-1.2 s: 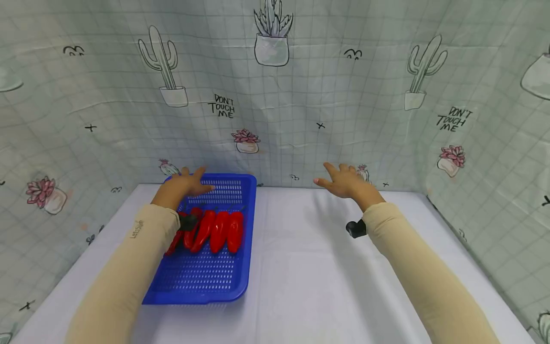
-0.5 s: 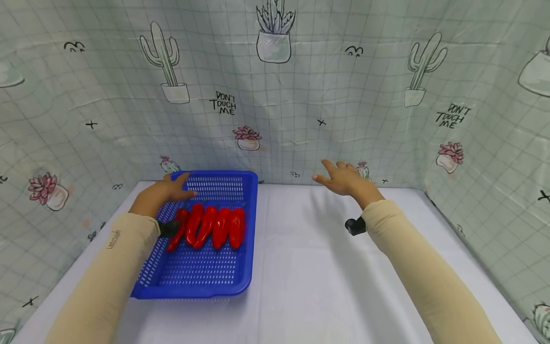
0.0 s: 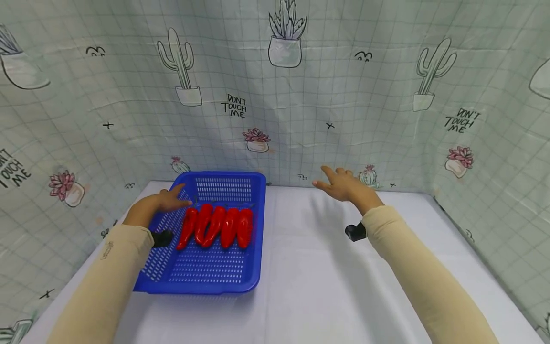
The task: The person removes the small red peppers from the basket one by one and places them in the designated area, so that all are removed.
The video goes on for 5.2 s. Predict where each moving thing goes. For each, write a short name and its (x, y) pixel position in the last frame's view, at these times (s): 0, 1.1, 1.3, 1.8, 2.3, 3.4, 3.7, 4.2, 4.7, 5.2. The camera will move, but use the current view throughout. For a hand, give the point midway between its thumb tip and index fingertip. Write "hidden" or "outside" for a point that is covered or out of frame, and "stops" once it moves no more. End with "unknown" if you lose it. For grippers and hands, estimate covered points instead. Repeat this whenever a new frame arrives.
small red pepper: (187, 228) (187, 228) (187, 228) (187, 228) (187, 228) (187, 228) (187, 228) (179, 230) (182, 216) (189, 204)
right hand: (320, 175) (286, 154) (275, 155) (254, 163) (226, 173) (194, 198) (199, 204) (186, 216) (189, 200) (196, 188)

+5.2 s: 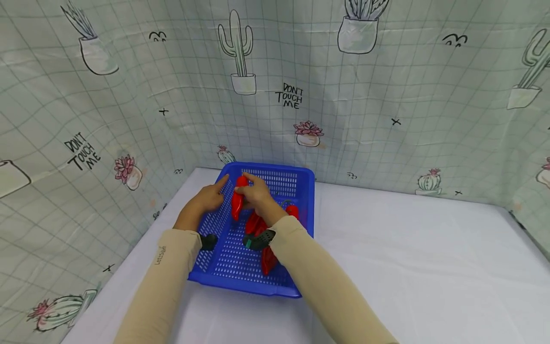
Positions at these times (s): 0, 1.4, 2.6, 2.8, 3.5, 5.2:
small red pepper: (238, 198) (297, 172) (337, 192) (338, 199) (339, 228) (343, 230)
right hand: (243, 181) (296, 156) (336, 176) (336, 183) (335, 210) (408, 184)

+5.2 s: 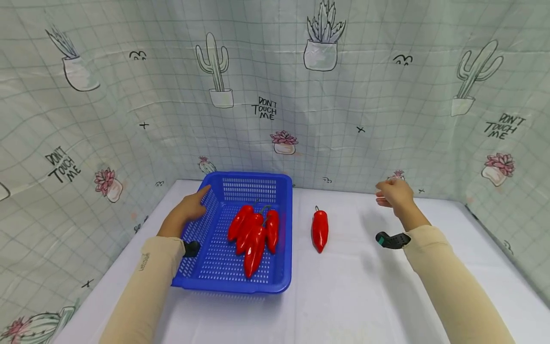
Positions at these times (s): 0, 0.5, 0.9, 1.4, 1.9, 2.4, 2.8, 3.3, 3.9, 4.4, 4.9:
small red pepper: (240, 222) (240, 222) (240, 222) (240, 222) (240, 222) (240, 222) (231, 224) (229, 227) (228, 220) (227, 219) (225, 201)
right hand: (375, 185) (316, 157) (275, 159) (239, 182) (234, 196) (236, 206) (237, 204) (229, 218) (226, 215) (225, 206) (226, 189)

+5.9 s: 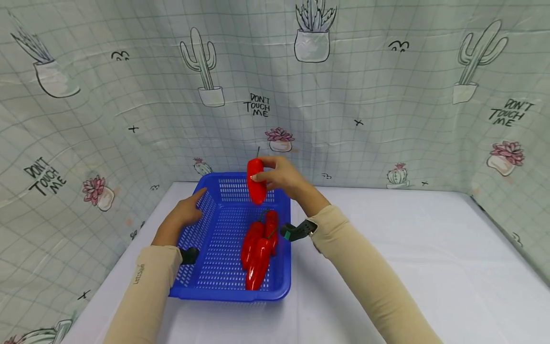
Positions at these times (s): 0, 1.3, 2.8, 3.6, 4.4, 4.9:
small red pepper: (256, 182) (322, 188) (336, 229) (335, 229) (326, 228) (326, 228)
right hand: (256, 169) (319, 177) (338, 213) (343, 219) (357, 173) (330, 154)

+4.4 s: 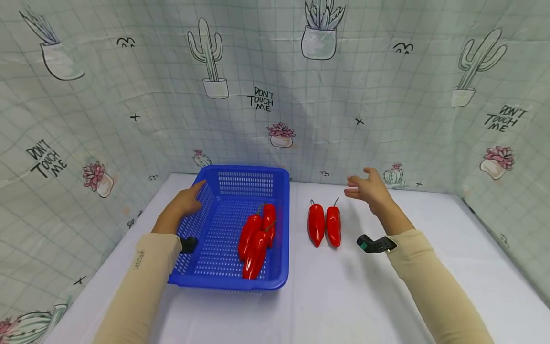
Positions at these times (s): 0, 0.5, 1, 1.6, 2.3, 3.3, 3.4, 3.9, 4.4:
right hand: (356, 171) (331, 151) (298, 148) (262, 170) (246, 202) (256, 250) (255, 252) (263, 255) (268, 248)

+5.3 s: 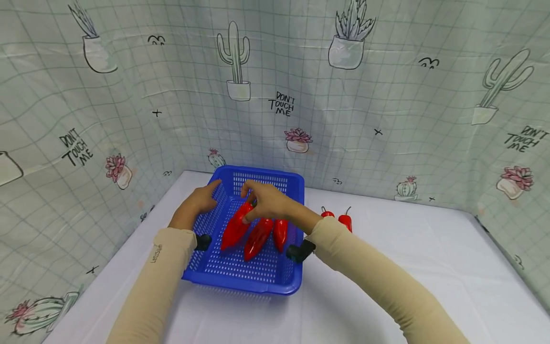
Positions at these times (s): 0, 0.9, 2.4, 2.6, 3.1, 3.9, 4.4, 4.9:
small red pepper: (237, 226) (255, 207) (306, 182) (318, 182) (346, 191) (371, 210) (374, 226) (371, 232)
right hand: (246, 210) (263, 182) (305, 164) (318, 164) (348, 172) (369, 194) (371, 210) (368, 217)

